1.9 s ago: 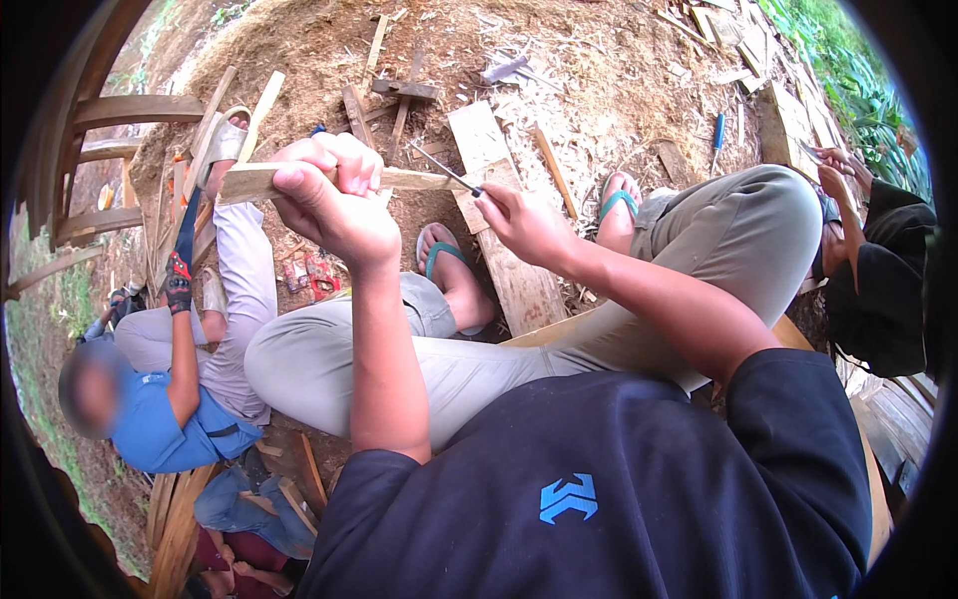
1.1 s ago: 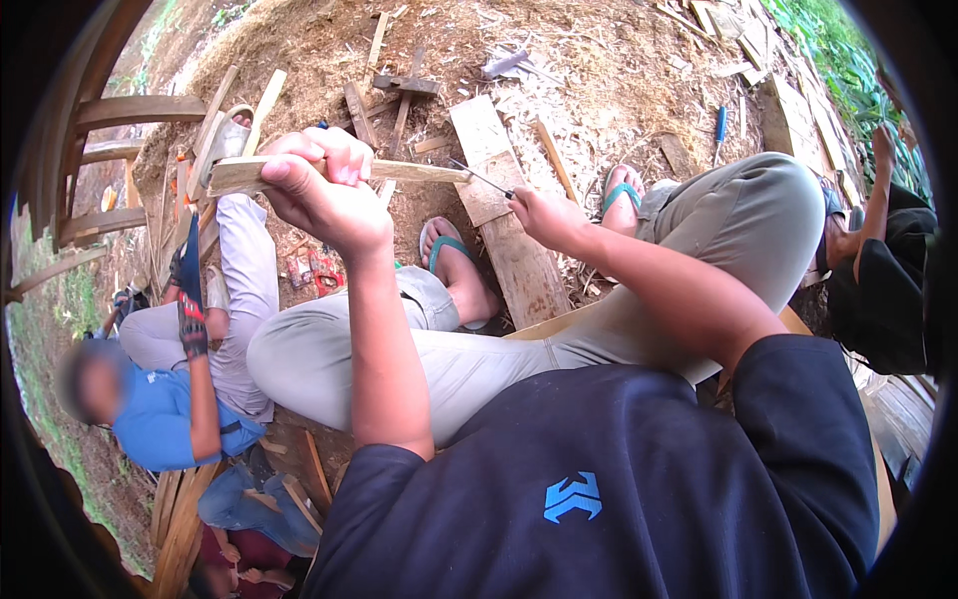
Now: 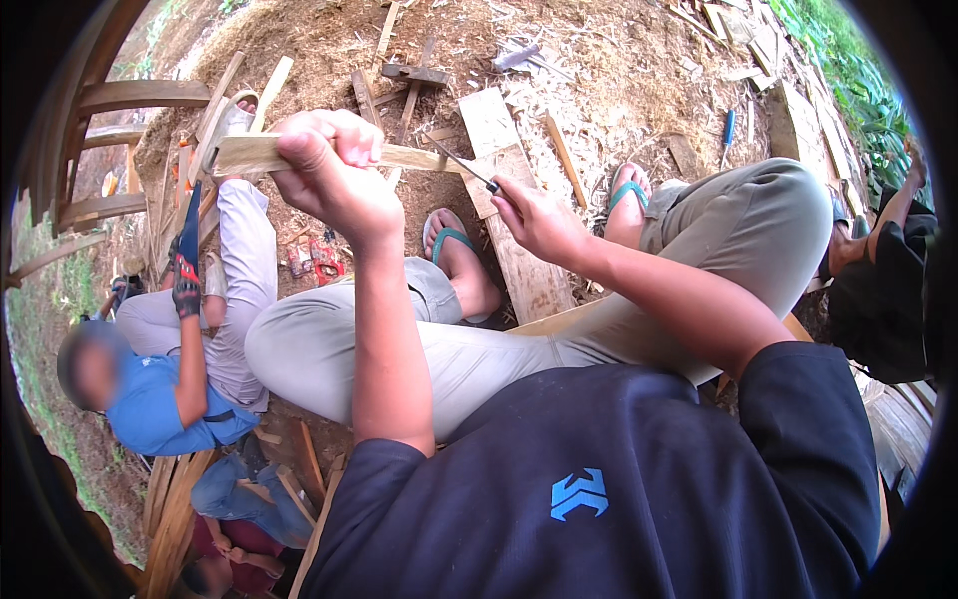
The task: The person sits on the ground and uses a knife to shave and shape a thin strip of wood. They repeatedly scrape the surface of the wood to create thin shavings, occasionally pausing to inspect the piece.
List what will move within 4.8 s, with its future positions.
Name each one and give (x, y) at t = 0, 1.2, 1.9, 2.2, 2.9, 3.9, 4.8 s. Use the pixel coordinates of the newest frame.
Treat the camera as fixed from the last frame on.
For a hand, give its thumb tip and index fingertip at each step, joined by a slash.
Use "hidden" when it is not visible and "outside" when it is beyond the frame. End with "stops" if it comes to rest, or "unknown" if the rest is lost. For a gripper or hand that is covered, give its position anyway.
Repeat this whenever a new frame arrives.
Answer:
curved knife with wooden handle: (485, 181) (487, 177) (458, 173) (496, 177) (477, 173) (460, 160) (462, 167)
left hand: (275, 141)/(325, 133) (286, 132)/(339, 151) (283, 138)/(336, 156) (295, 130)/(345, 153) (294, 133)/(344, 157) unknown
right hand: (496, 202)/(496, 180) (493, 188)/(500, 193) (481, 186)/(480, 180) (505, 186)/(512, 190) (492, 188)/(495, 180) (475, 177)/(477, 177) (478, 192)/(490, 182)

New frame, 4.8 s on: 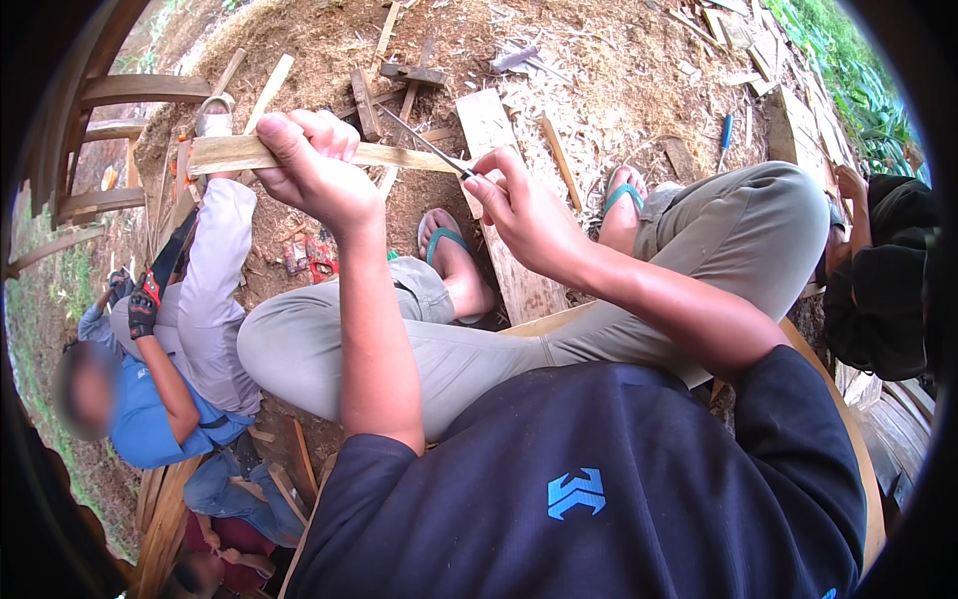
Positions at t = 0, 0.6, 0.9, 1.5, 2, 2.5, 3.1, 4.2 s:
thin tapered wood strip: (367, 154) (377, 152) (374, 153) (370, 156) (383, 155) (412, 156) (376, 157) (386, 158)
curved knife with wooden handle: (457, 165) (454, 169) (454, 169) (454, 169) (462, 161) (490, 172) (458, 170) (468, 173)
left hand: (260, 120)/(300, 116) (270, 115)/(322, 151) (262, 118)/(312, 153) (261, 120)/(306, 156) (273, 118)/(323, 153) (329, 112)/(363, 137) (273, 118)/(319, 154) (279, 118)/(327, 155)
right hand: (472, 189)/(485, 180) (471, 188)/(482, 182) (468, 188)/(479, 180) (472, 182)/(480, 178) (474, 174)/(484, 167) (501, 180)/(509, 179) (471, 183)/(484, 175) (484, 188)/(490, 182)

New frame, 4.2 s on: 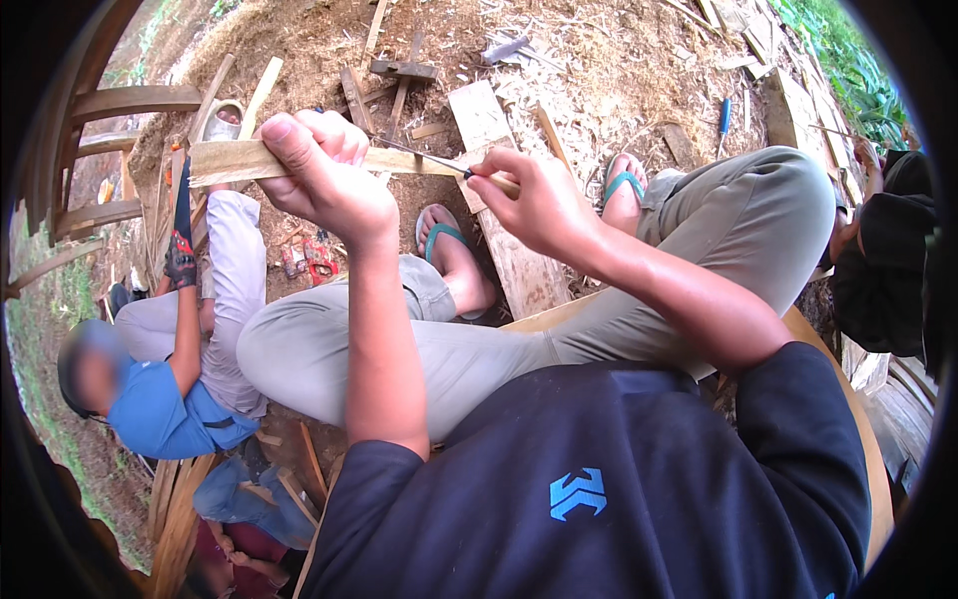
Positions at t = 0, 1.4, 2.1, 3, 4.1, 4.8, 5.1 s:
thin tapered wood strip: (374, 159) (384, 162) (376, 160) (378, 168) (371, 168) (344, 164) (306, 203)
curved knife with wooden handle: (461, 169) (491, 177) (463, 169) (463, 176) (455, 169) (463, 172) (463, 179)
left hand: (262, 124)/(314, 158) (270, 131)/(319, 164) (265, 127)/(316, 160) (261, 136)/(310, 163) (259, 135)/(312, 165) (223, 169)/(287, 132) (132, 234)/(218, 173)
right hand: (479, 183)/(485, 177) (501, 186)/(509, 183) (478, 189)/(483, 181) (476, 193)/(486, 183) (479, 184)/(484, 179) (483, 183)/(490, 175) (486, 189)/(495, 181)

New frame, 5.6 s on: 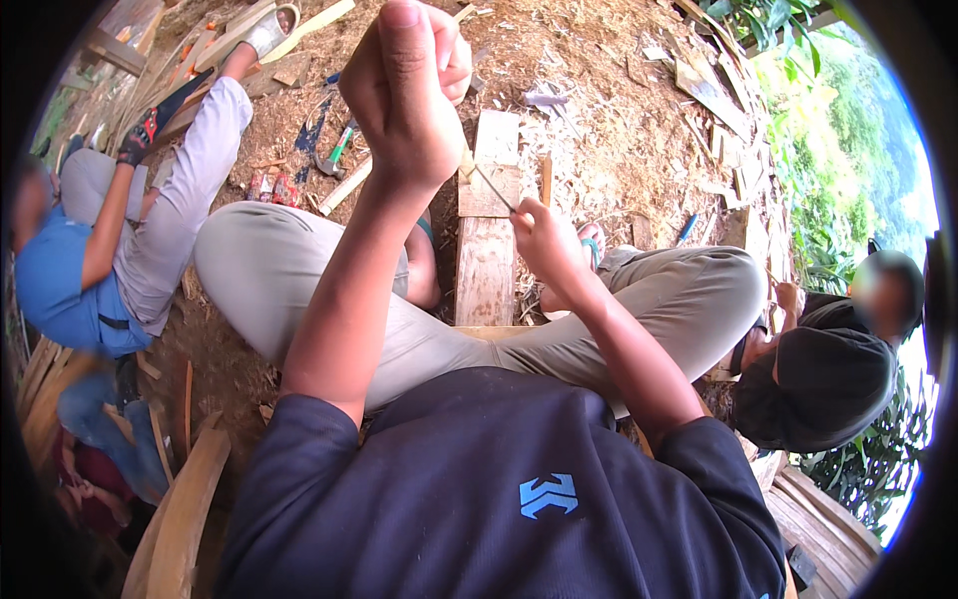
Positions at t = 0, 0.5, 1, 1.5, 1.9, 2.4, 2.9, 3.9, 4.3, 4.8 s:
thin tapered wood strip: (465, 159) (447, 175) (444, 181) (433, 189) (437, 163) (440, 168) (440, 160) (444, 156) (435, 136) (425, 126)
curved knife with wooden handle: (509, 207) (493, 188) (504, 158) (489, 195) (495, 183) (486, 188) (511, 147) (479, 188) (500, 165) (477, 185)
left hand: (372, 10)/(425, 60) (371, 11)/(423, 55) (383, 5)/(427, 54) (374, 12)/(421, 62) (358, 7)/(411, 47) (356, 9)/(410, 49) (353, 5)/(406, 45) (355, 7)/(405, 49) (345, 5)/(393, 49) (330, 10)/(384, 56)
right hand: (513, 213)/(516, 209) (504, 200)/(511, 195) (520, 176)/(528, 175) (498, 211)/(507, 210) (507, 197)/(515, 195) (495, 204)/(505, 201) (513, 177)/(517, 175) (487, 209)/(497, 205) (512, 176)/(505, 198) (480, 205)/(495, 214)

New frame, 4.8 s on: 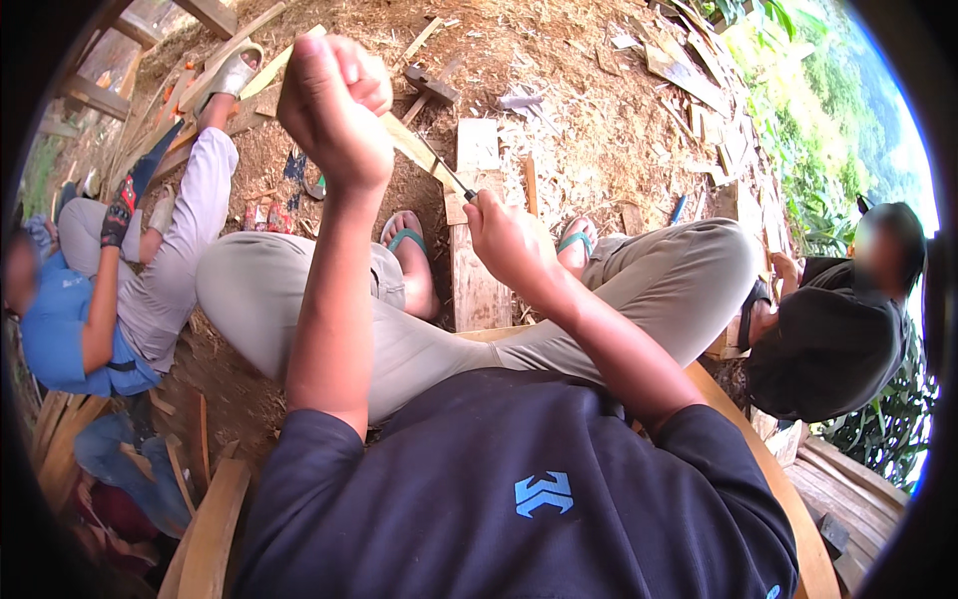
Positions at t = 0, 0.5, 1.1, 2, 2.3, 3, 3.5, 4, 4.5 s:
thin tapered wood strip: (398, 135) (404, 131) (410, 130) (440, 168) (410, 128) (320, 132) (270, 130) (269, 113) (247, 128)
curved knife with wooden handle: (465, 190) (517, 163) (515, 181) (503, 193) (538, 157) (469, 254) (466, 246) (463, 237) (463, 237)
small square wooden block: (470, 195) (470, 195) (470, 195) (470, 195) (470, 195) (470, 195) (410, 195) (399, 199) (460, 163)
left hand: (299, 39)/(355, 75) (350, 44)/(356, 75) (344, 47)/(350, 107) (450, 102)/(440, 133) (356, 47)/(356, 107) (248, 57)/(267, 113) (203, 72)/(228, 126) (180, 83)/(213, 122) (147, 104)/(181, 136)
right hand: (469, 209)/(486, 216) (486, 178)/(481, 200) (473, 196)/(474, 229) (466, 199)/(475, 229) (514, 168)/(510, 201) (486, 260)/(497, 242) (392, 239)/(368, 214) (402, 223)/(381, 179) (486, 186)/(470, 126)

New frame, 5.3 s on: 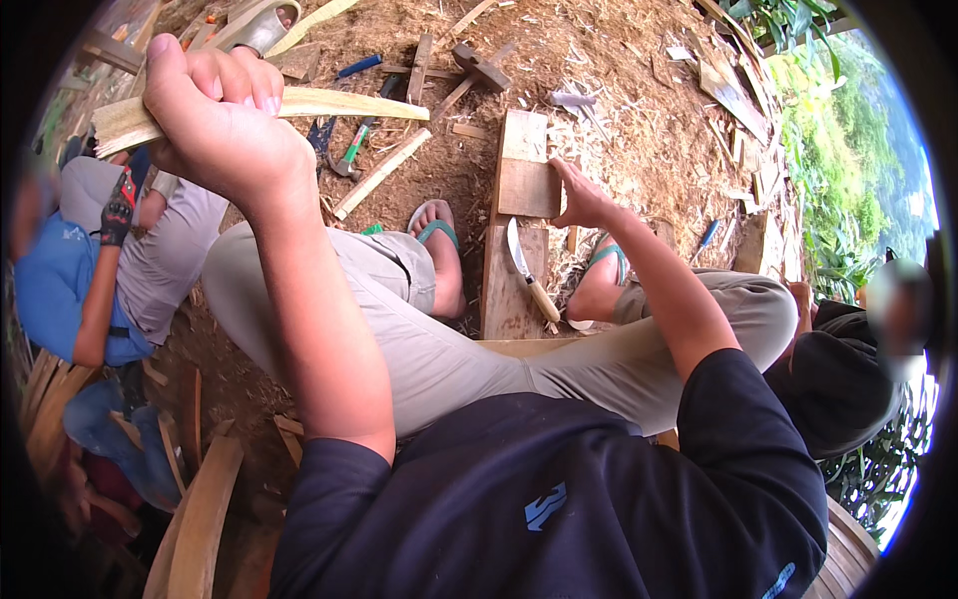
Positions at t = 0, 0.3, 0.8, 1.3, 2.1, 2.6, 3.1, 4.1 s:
thin tapered wood strip: (299, 102) (304, 102) (327, 111) (414, 110) (522, 141) (552, 161) (578, 197) (588, 225)
curved knife with wooden handle: (530, 280) (530, 280) (530, 280) (585, 260) (669, 230) (647, 262) (685, 303) (704, 315)
left hand: (163, 47)/(205, 99) (168, 43)/(210, 98) (192, 36)/(227, 87) (306, 10)/(335, 83) (475, 27)/(468, 101) (537, 52)/(511, 118) (602, 119)/(547, 159) (626, 101)/(587, 157)
right hand: (554, 220)/(552, 158) (565, 218)/(558, 161) (625, 258)/(621, 251) (580, 276)/(591, 260) (582, 201)/(591, 205) (564, 221)/(571, 234) (601, 212)/(597, 222) (626, 213)/(623, 209)

